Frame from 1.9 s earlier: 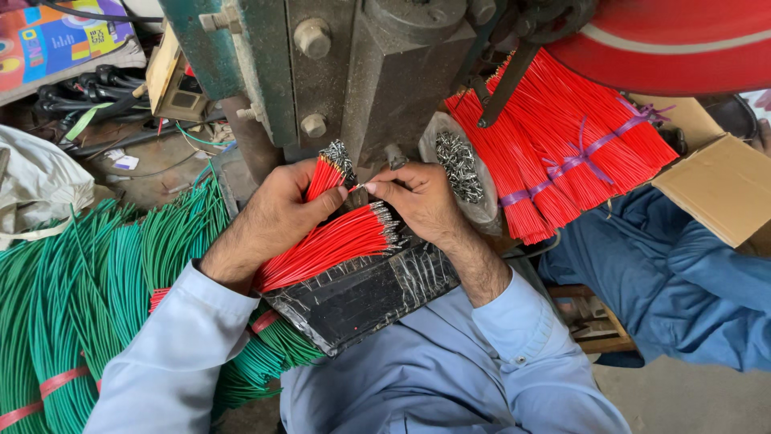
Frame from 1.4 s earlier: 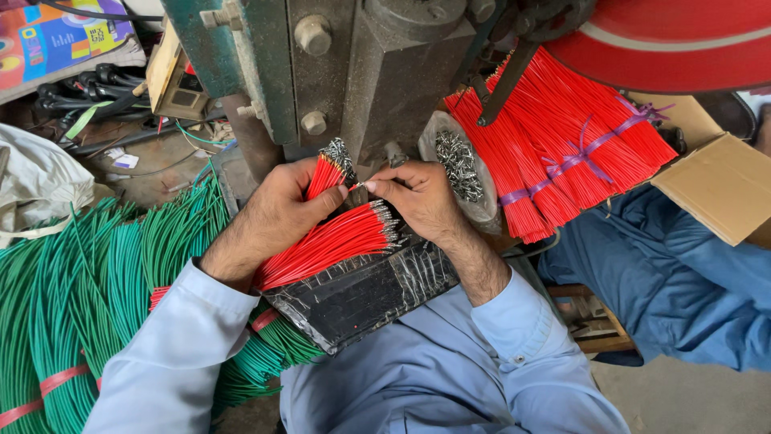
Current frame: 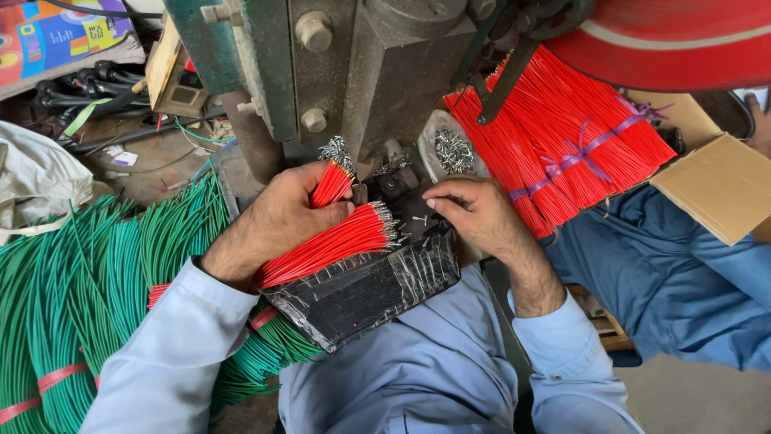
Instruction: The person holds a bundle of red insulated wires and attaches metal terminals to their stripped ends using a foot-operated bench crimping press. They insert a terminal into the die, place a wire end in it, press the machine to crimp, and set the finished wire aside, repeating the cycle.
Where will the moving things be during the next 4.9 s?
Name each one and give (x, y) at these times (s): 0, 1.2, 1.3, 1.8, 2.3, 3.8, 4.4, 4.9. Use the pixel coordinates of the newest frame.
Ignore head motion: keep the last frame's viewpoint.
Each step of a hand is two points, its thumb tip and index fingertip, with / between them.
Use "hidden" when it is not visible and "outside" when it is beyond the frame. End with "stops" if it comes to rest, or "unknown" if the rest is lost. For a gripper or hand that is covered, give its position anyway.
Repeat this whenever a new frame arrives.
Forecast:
small metal terminal: hidden (387, 177) (366, 183) (360, 185) hidden hidden hidden hidden
small metal terminal: hidden hidden hidden hidden hidden (396, 182) (361, 183) hidden
left hand: (350, 206)/(354, 190) (346, 193)/(346, 192) stops
right hand: (431, 205)/(427, 197) (401, 185)/(394, 176) (390, 184)/(383, 176) (373, 185)/(372, 183) (372, 185)/(370, 184) (411, 184)/(403, 177) (372, 182)/(370, 181) (372, 183)/(370, 180)

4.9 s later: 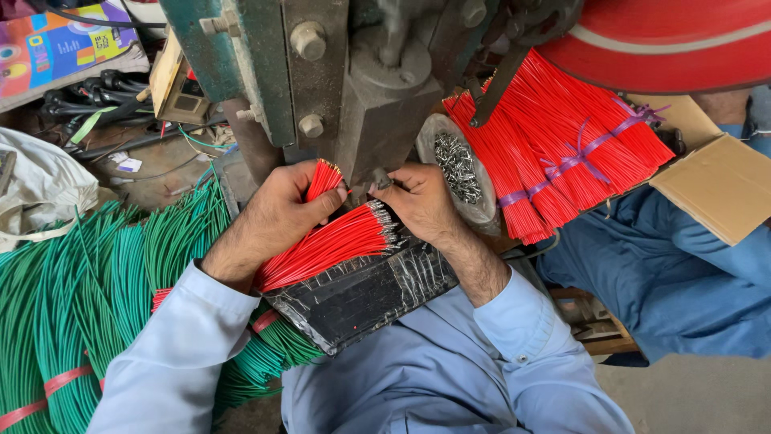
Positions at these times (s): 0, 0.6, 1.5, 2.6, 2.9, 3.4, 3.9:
right hand: (372, 187)/(370, 184) (411, 233)/(405, 219) (416, 202)/(403, 192) (369, 187)/(369, 187) (369, 189)/(368, 186) (369, 189)/(366, 185) (437, 228)/(428, 215)

